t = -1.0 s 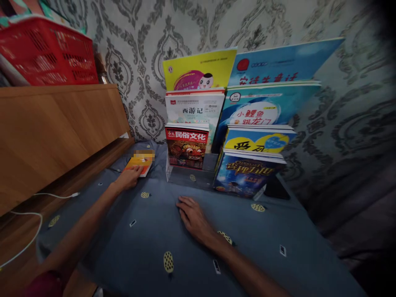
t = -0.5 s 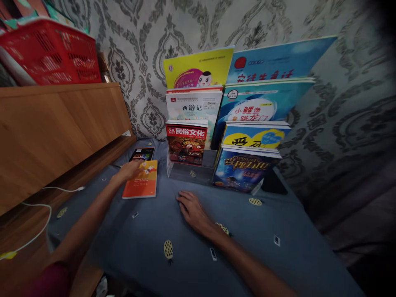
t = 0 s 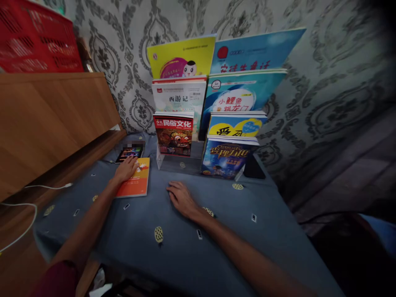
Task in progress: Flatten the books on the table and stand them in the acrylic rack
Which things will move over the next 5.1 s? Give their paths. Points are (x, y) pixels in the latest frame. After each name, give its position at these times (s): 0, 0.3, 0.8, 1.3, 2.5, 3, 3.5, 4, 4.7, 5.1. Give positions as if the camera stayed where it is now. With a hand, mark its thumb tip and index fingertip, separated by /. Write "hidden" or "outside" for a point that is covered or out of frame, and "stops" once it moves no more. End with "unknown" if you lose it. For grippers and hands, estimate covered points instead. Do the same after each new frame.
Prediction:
orange and yellow paperback book: (134, 177) (136, 186) (144, 198) (178, 212) (186, 215) (186, 215) (186, 216) (185, 216) (173, 208) (174, 208)
left hand: (138, 164)/(137, 158) (140, 171)/(140, 165) (150, 181)/(149, 173) (180, 191)/(180, 179) (187, 193)/(192, 191) (201, 195)/(212, 192) (201, 195)/(213, 192) (206, 201)/(203, 196) (197, 208)/(198, 197) (200, 205)/(198, 200)
right hand: (170, 193)/(164, 190) (170, 193)/(164, 188) (175, 192)/(168, 185) (198, 194)/(192, 186) (214, 192)/(207, 182) (216, 193)/(208, 181) (213, 195)/(204, 183) (212, 195)/(203, 183) (215, 192)/(207, 185) (217, 192)/(209, 184)

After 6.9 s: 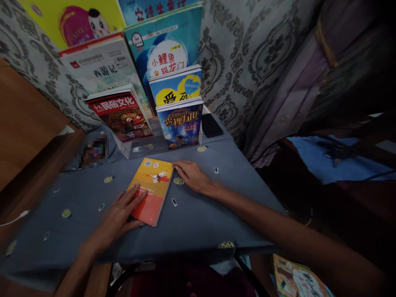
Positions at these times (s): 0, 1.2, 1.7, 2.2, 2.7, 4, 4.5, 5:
orange and yellow paperback book: (149, 189) (153, 181) (154, 181) (154, 181) (153, 184) (162, 213) (165, 237) (161, 174)
left hand: (142, 217)/(145, 192) (165, 204)/(167, 192) (164, 202)/(167, 191) (166, 206)/(168, 190) (164, 221)/(170, 202) (150, 264)/(152, 239) (138, 287)/(147, 260) (137, 178)/(149, 177)
right hand: (176, 167)/(169, 166) (171, 185)/(164, 185) (171, 186)/(166, 191) (171, 194)/(176, 202) (172, 202)/(175, 208) (191, 259)/(170, 232) (198, 273)/(178, 253) (180, 184)/(177, 183)

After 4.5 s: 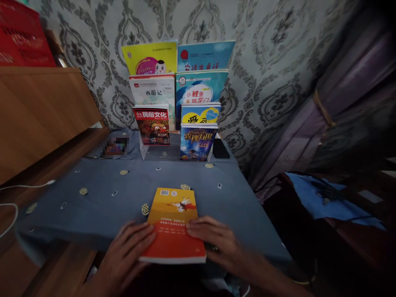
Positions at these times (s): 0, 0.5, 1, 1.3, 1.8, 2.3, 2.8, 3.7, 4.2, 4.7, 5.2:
orange and yellow paperback book: (174, 219) (175, 174) (171, 188) (171, 189) (170, 189) (171, 191) (170, 190) stops
left hand: (144, 255)/(156, 233) (158, 171)/(163, 175) (153, 182)/(148, 191) (160, 176)/(160, 175) (163, 172)/(165, 170) (163, 170)/(165, 168) (165, 169)/(168, 167) (187, 214)/(190, 195) (188, 198)/(188, 186) (176, 170)/(185, 170) (177, 173)/(184, 170)
right hand: (197, 251)/(184, 232) (189, 185)/(186, 186) (179, 195)/(184, 202) (181, 195)/(186, 203) (168, 179)/(164, 175) (173, 175)/(171, 167) (180, 171)/(178, 165) (182, 169)/(177, 165) (183, 166)/(178, 161) (184, 165)/(178, 161) (188, 172)/(183, 168)

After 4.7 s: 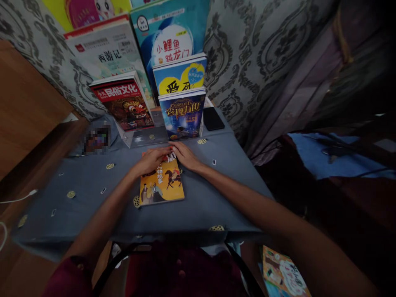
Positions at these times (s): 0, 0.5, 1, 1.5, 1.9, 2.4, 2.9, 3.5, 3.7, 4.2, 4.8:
orange and yellow paperback book: (161, 176) (161, 175) (154, 176) (152, 175) stops
left hand: (164, 155)/(174, 153) (165, 158)/(174, 153) (167, 158)/(172, 155) (169, 159)/(169, 156) (172, 161)/(166, 156) (168, 157)/(165, 156) (167, 153)/(165, 157) (170, 156)/(165, 156) (172, 157)/(166, 156) (166, 193)/(165, 180) (160, 201)/(165, 190)
right hand: (172, 147)/(166, 144) (177, 154)/(171, 150) (174, 159)/(168, 155) (173, 161)/(167, 153) (178, 154)/(174, 147) (181, 151)/(177, 144) (180, 150)/(176, 143) (175, 153)/(169, 143) (174, 152)/(170, 145) (168, 159)/(166, 155) (162, 171)/(164, 156)

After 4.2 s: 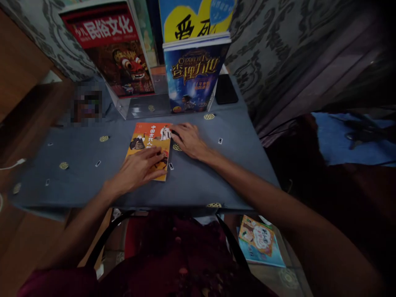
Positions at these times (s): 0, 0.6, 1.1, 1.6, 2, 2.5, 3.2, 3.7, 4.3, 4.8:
left hand: (166, 170)/(165, 157) (159, 178)/(164, 166) (160, 175)/(165, 165) (162, 181)/(164, 165) (163, 193)/(161, 166) (157, 196)/(146, 164) (163, 187)/(172, 171) (168, 144)/(173, 135) (161, 136)/(167, 127) (138, 135)/(142, 125)
right hand: (170, 133)/(167, 129) (162, 147)/(165, 130) (160, 157)/(163, 133) (162, 176)/(159, 140) (162, 181)/(158, 141) (162, 183)/(158, 142) (166, 143)/(161, 141) (178, 128)/(172, 123) (163, 149)/(162, 128) (143, 146)/(137, 135)

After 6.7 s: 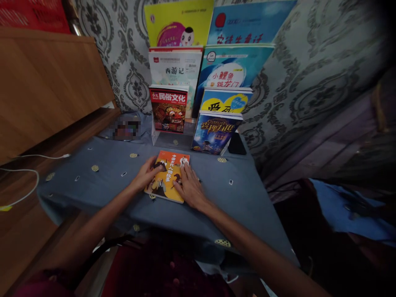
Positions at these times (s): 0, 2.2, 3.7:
orange and yellow paperback book: (168, 175) (178, 156) (172, 114)
right hand: (173, 181)/(178, 165) (197, 146)/(189, 143) (190, 114)/(186, 115)

